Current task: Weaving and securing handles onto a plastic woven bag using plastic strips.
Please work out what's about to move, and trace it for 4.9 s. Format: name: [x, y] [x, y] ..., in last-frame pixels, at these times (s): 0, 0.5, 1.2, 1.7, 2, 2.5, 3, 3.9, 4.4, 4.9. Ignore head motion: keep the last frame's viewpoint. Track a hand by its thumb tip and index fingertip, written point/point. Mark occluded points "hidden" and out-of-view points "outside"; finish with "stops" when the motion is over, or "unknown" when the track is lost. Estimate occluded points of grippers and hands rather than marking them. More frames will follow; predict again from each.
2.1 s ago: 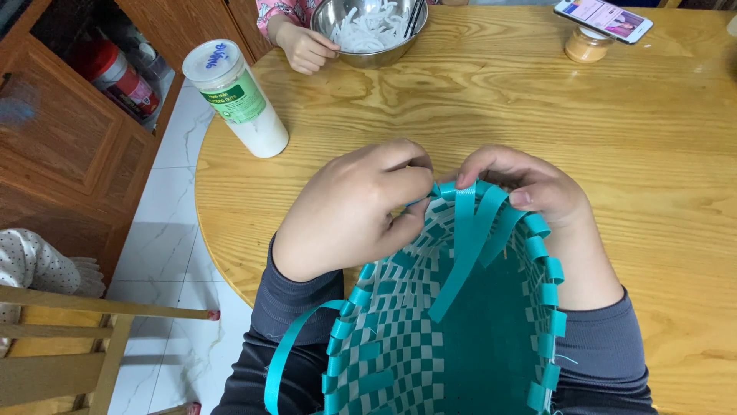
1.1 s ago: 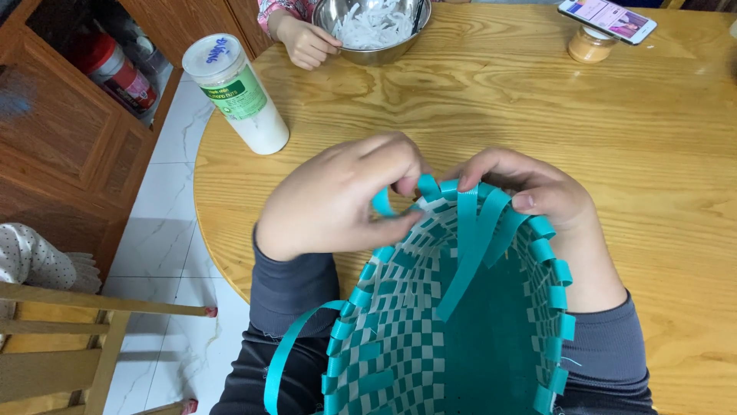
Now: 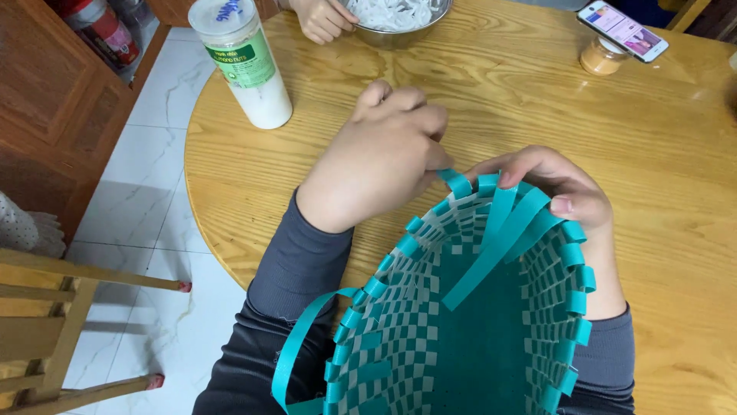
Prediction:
teal and white woven plastic bag: [461, 309] [466, 309] [468, 317] [470, 313] [450, 315] [460, 272] [536, 170] [586, 196] [565, 191] [542, 199]
left hand: [435, 168]/[432, 182] [437, 182]/[450, 178] [450, 216]/[466, 205] [465, 224]/[529, 215] [456, 231]/[474, 226] [393, 183]/[382, 158] [467, 231]/[456, 215] [560, 299]/[551, 256] [542, 234]/[523, 251] [537, 258]/[497, 243]
right hand: [550, 207]/[503, 187] [560, 207]/[514, 188] [574, 212]/[509, 174] [582, 183]/[525, 166] [546, 182]/[486, 165] [587, 395]/[562, 348] [621, 362]/[717, 302] [540, 286]/[542, 272] [511, 292]/[526, 281] [480, 271]/[477, 266]

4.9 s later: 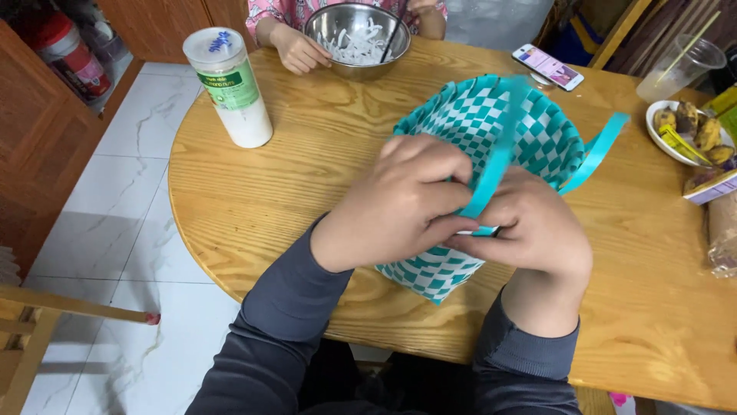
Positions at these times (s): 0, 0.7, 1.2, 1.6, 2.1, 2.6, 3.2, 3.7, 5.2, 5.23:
teal and white woven plastic bag: [484, 179] [496, 161] [524, 167] [496, 170] [493, 165] [488, 166] [489, 176] [499, 168] [491, 162] [492, 163]
left hand: [482, 220]/[454, 212] [470, 309]/[507, 254] [476, 222]/[481, 224] [463, 196]/[475, 202] [466, 190]/[476, 193] [464, 191]/[477, 198] [490, 200]/[494, 205] [478, 195]/[479, 202] [471, 188]/[483, 192] [472, 186]/[479, 192]
right hand: [444, 241]/[441, 238] [500, 183]/[504, 202] [527, 173]/[513, 177] [475, 190]/[484, 212] [472, 187]/[488, 213] [468, 190]/[493, 217] [497, 197]/[520, 218] [491, 182]/[518, 212] [491, 189]/[515, 212] [496, 191]/[519, 212]

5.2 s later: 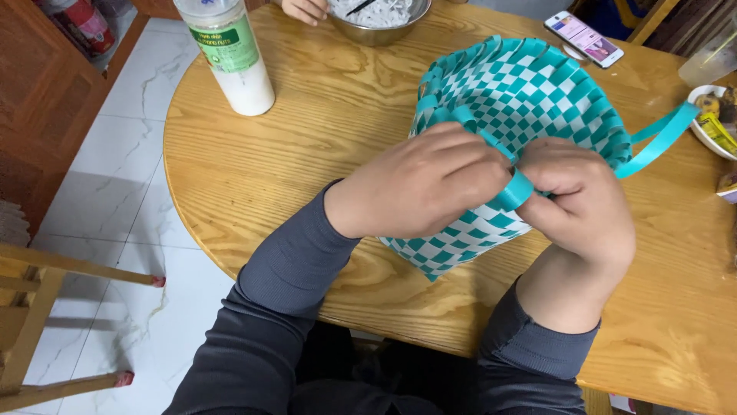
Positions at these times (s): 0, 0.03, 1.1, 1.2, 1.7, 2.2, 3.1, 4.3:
left hand: [485, 180]/[499, 186] [487, 178]/[495, 185] [495, 185]/[499, 201] [485, 180]/[503, 186] [497, 188]/[492, 204] [468, 179]/[482, 183] [495, 185]/[474, 180] [505, 180]/[493, 165]
right hand: [508, 180]/[533, 209] [514, 184]/[539, 209] [527, 188]/[542, 207] [518, 182]/[546, 209] [534, 183]/[544, 211] [509, 174]/[522, 203] [511, 170]/[533, 207] [525, 159]/[527, 188]

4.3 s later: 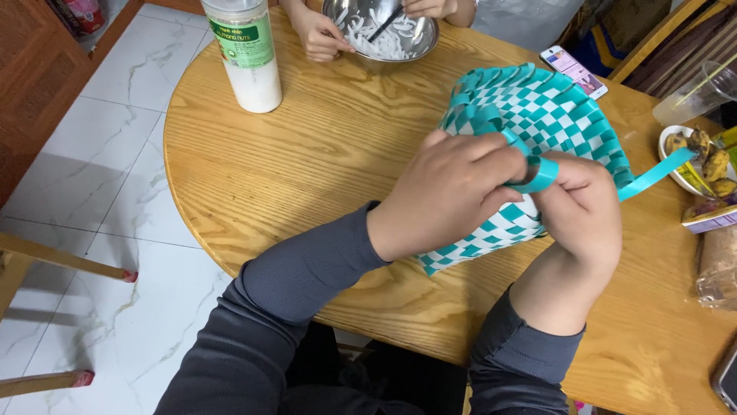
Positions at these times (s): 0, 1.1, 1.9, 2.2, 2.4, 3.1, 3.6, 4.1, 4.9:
teal and white woven plastic bag: [524, 161] [539, 161] [540, 161] [543, 160] [546, 160] [550, 156] [550, 163] [553, 157] [548, 155]
left hand: [518, 194]/[509, 179] [517, 216]/[512, 213] [514, 216]/[539, 195] [517, 217]/[542, 203] [516, 210]/[546, 204] [516, 234]/[506, 213] [496, 256]/[475, 241] [489, 253]/[486, 240] [489, 225]/[494, 221]
right hand: [532, 176]/[533, 203] [523, 176]/[552, 210] [539, 172]/[535, 198] [544, 176]/[535, 195] [546, 172]/[539, 193] [548, 161]/[566, 201] [566, 194]/[554, 202] [540, 180]/[556, 191] [509, 180]/[533, 198]

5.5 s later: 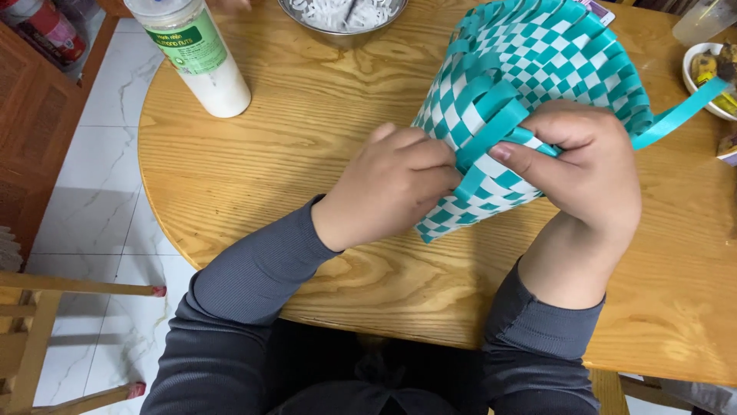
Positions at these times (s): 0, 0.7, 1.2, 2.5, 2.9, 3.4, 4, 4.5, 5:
teal and white woven plastic bag: [530, 113] [535, 121] [539, 116] [536, 122] [543, 115] [522, 127] [521, 155] [515, 149] [526, 132]
left hand: [445, 176]/[450, 186] [466, 193]/[462, 194] [466, 184]/[466, 181] [480, 193]/[461, 203] [456, 177]/[441, 183] [458, 217]/[435, 95] [436, 221]/[447, 130] [432, 212]/[438, 127] [443, 212]/[432, 131]
right hand: [490, 147]/[516, 166] [503, 149]/[530, 163] [501, 138]/[530, 158] [501, 147]/[555, 165] [495, 153]/[527, 148] [498, 156]/[521, 155] [475, 176]/[498, 147] [481, 116]/[501, 155] [459, 152]/[465, 130]

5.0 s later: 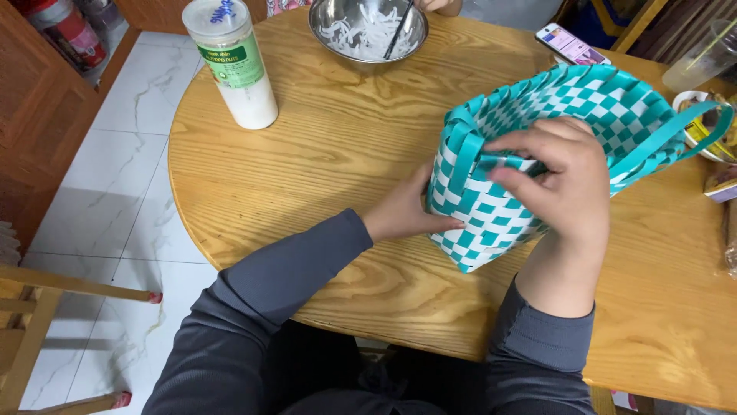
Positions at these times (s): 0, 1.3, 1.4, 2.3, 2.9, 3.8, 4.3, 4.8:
teal and white woven plastic bag: [541, 156] [547, 157] [547, 160] [550, 155] [520, 135] [520, 147] stops
left hand: [461, 225]/[452, 152] [459, 246]/[464, 165] [461, 243]/[465, 165] [465, 233]/[456, 158] [478, 172]/[500, 131] [523, 167]/[517, 160] [524, 197]/[523, 178] [522, 166]/[522, 174]
right hand: [484, 170]/[488, 150] [609, 190]/[604, 167] [610, 190]/[610, 168] [634, 200]/[661, 169] [474, 215]/[569, 168] [502, 230]/[553, 182] [502, 221]/[553, 185] [496, 219]/[552, 183]

